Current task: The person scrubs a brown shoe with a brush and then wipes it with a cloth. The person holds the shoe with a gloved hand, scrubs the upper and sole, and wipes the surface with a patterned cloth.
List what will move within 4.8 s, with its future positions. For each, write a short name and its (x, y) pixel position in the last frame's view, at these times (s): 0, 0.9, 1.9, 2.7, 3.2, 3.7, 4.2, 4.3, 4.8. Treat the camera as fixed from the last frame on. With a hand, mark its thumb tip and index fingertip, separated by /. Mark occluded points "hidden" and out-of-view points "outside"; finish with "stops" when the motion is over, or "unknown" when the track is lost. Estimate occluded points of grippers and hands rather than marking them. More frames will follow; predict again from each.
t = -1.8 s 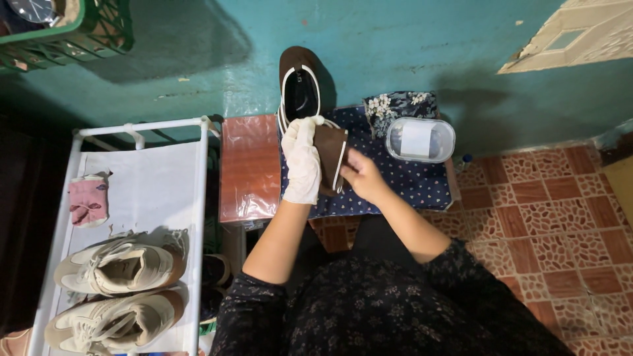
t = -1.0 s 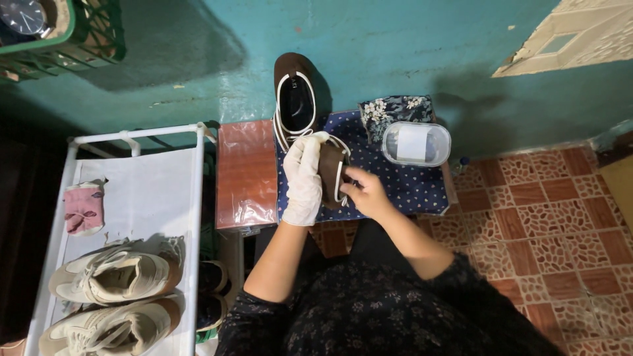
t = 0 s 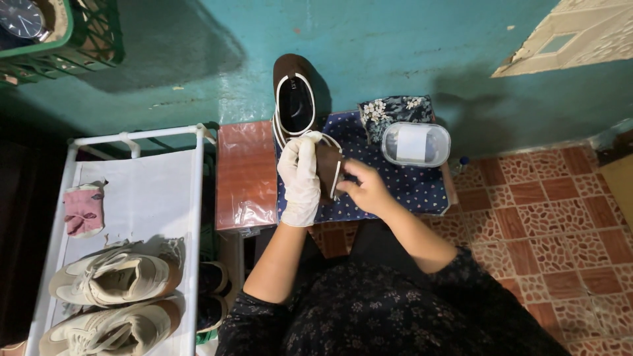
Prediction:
brown shoe with white trim: (327, 168) (325, 169) (331, 172) (323, 172) (289, 167) (279, 173) (274, 176) (273, 179) (259, 188)
wooden shoe brush: hidden (348, 180) (355, 180) (351, 181) (417, 129) (458, 124) (408, 124) (386, 121) (336, 130)
left hand: (310, 137)/(318, 137) (309, 140)/(316, 142) (316, 150)/(324, 152) (309, 152)/(319, 151) (257, 152)/(269, 149) (247, 157)/(259, 154) (238, 168)/(251, 163) (235, 172)/(249, 165) (206, 179)/(221, 169)
right hand: (330, 182)/(332, 169) (337, 178)/(340, 166) (340, 182)/(346, 163) (337, 180)/(338, 161) (408, 135)/(439, 126) (452, 128)/(482, 128) (408, 124)/(432, 109) (384, 129)/(402, 109) (341, 137)/(347, 120)

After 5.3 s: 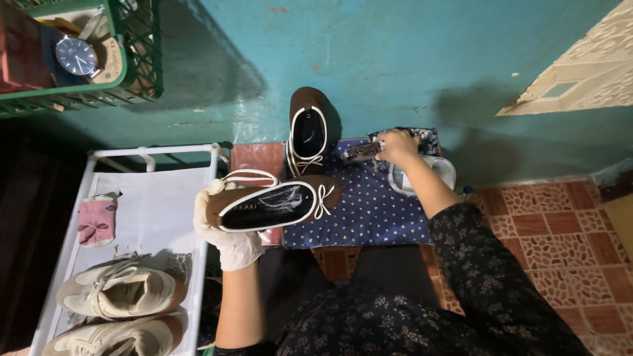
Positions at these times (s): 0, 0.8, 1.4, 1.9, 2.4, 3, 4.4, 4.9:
brown shoe with white trim: (273, 205) (274, 204) (272, 206) (271, 206) (273, 209) (275, 209) (246, 211) (242, 217)
dark floral cloth: (417, 140) (405, 138) (401, 141) (405, 137) (401, 140) (402, 145) (372, 171) (337, 211)
left hand: (220, 198)/(236, 187) (223, 199)/(241, 187) (213, 203)/(233, 188) (206, 205)/(227, 189) (203, 210)/(225, 191) (201, 212)/(223, 192) (166, 211)/(185, 193) (157, 215)/(182, 199)
right hand: (376, 155)/(375, 141) (428, 137)/(440, 131) (425, 140)/(430, 135) (434, 131)/(440, 131) (416, 147)/(415, 145) (411, 146)/(410, 146) (385, 154)/(411, 151) (439, 168)/(452, 162)

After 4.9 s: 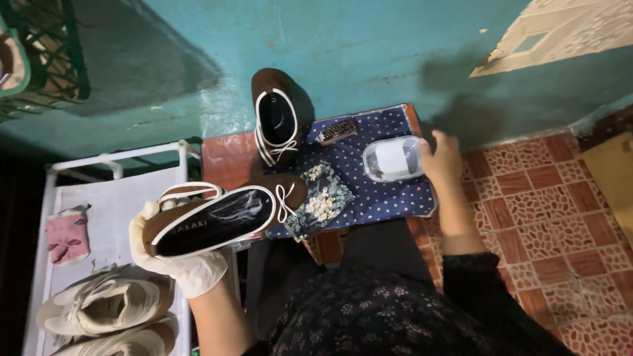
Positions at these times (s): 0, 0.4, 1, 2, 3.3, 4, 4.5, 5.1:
brown shoe with white trim: (223, 219) (235, 216) (223, 218) (251, 209) (292, 187) (309, 202) (310, 201) (298, 198)
dark floral cloth: (320, 201) (320, 201) (320, 201) (363, 190) (365, 160) (339, 162) (340, 156) (394, 166)
clear plastic container: (395, 158) (395, 151) (388, 115) (390, 107) stops
left hand: (129, 229)/(154, 209) (142, 229)/(166, 205) (134, 231)/(168, 219) (175, 212)/(221, 197) (251, 172)/(267, 158) (305, 213)/(274, 149) (308, 200)/(313, 181) (281, 192)/(294, 177)
right hand: (422, 141)/(434, 133) (427, 146)/(425, 143) (417, 110)/(425, 96) (367, 185)/(369, 172) (360, 162)/(359, 146) (325, 180)/(330, 148) (341, 133)/(347, 148) (379, 149)/(388, 149)

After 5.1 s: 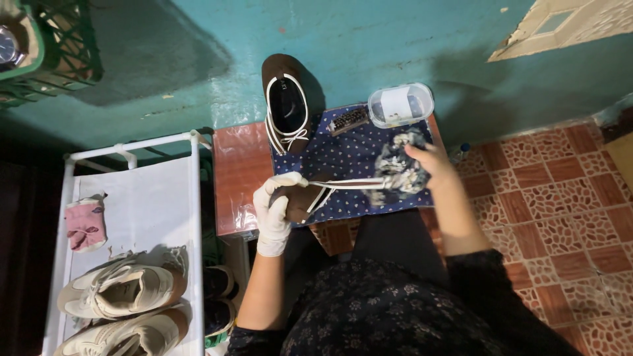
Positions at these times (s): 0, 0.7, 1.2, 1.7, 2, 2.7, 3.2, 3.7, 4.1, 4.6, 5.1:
brown shoe with white trim: (302, 200) (308, 206) (300, 204) (296, 203) (296, 200) (282, 186) (286, 183) (292, 177) (312, 186) (331, 176) (327, 182)
dark floral cloth: (401, 168) (326, 164) (341, 165) (342, 165) (325, 162) (344, 152) (352, 151) (347, 172) (320, 153) (339, 135) (321, 151)
left hand: (284, 195)/(298, 178) (306, 208)/(307, 184) (273, 204)/(287, 189) (260, 203)/(275, 188) (263, 201)/(273, 186) (222, 187)/(233, 182) (230, 178)/(237, 179) (282, 173)/(257, 156) (347, 200)/(316, 151) (345, 200)/(318, 161) (349, 201)/(325, 169)
right hand: (386, 148)/(396, 147) (328, 176)/(323, 174) (337, 176)/(336, 174) (339, 176)/(338, 174) (322, 175)/(320, 170) (339, 152)/(340, 150) (346, 163)/(348, 157) (345, 163)/(346, 159) (302, 194)/(304, 174) (356, 123)/(363, 152) (322, 140)/(327, 155)

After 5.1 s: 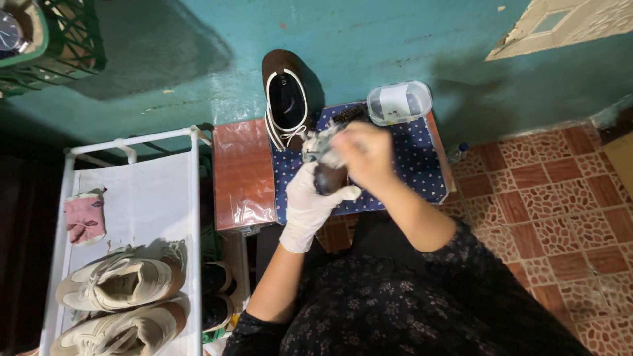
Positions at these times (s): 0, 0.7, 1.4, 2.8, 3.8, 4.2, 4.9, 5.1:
brown shoe with white trim: (330, 177) (326, 174) (297, 188) (304, 184) (316, 183) (315, 181) stops
dark floral cloth: (325, 146) (331, 142) (317, 162) (354, 153) (358, 159) (341, 208) (343, 178) (344, 179)
left hand: (352, 196)/(329, 165) (353, 205)/(315, 143) (303, 202)/(279, 161) (306, 212)/(289, 168) (321, 214)/(318, 174) (321, 201)/(310, 159) (280, 164)/(301, 159) (281, 160)/(298, 159)
right hand: (326, 135)/(331, 150) (334, 148)/(332, 146) (322, 172)/(325, 169) (355, 160)/(357, 152) (320, 191)/(324, 182) (320, 183)/(315, 188) (347, 173)/(343, 171) (347, 178)/(343, 173)

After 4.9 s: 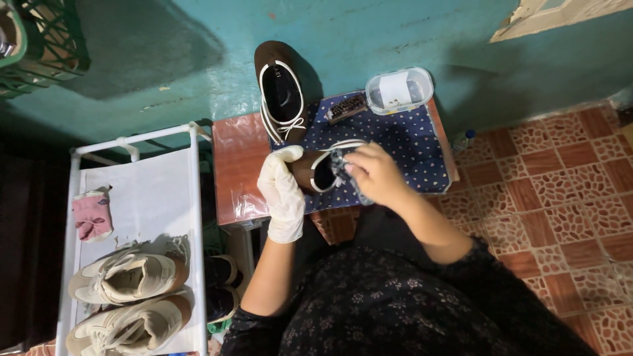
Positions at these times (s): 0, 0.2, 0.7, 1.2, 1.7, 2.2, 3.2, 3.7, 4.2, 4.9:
brown shoe with white trim: (315, 171) (312, 171) (326, 177) (327, 175) (329, 172) (282, 171) (310, 176) (296, 172) (294, 177) (315, 174)
dark floral cloth: (345, 170) (345, 171) (337, 209) (342, 192) (348, 176) (354, 159) (340, 208) (354, 146) (355, 174) (346, 204)
left hand: (277, 159)/(299, 153) (279, 155)/(296, 153) (303, 150)/(319, 154) (303, 146)/(319, 152) (316, 173)/(325, 144) (222, 176)/(244, 141) (287, 183)/(302, 152) (243, 172)/(258, 155) (244, 176)/(261, 158) (291, 178)/(304, 156)
right hand: (348, 165)/(344, 163) (349, 170)/(345, 166) (328, 201)/(326, 199) (329, 206)/(331, 199) (335, 198)/(339, 196) (353, 173)/(350, 156) (317, 187)/(309, 183) (363, 158)/(354, 149) (354, 163)/(348, 155) (335, 178)/(334, 182)

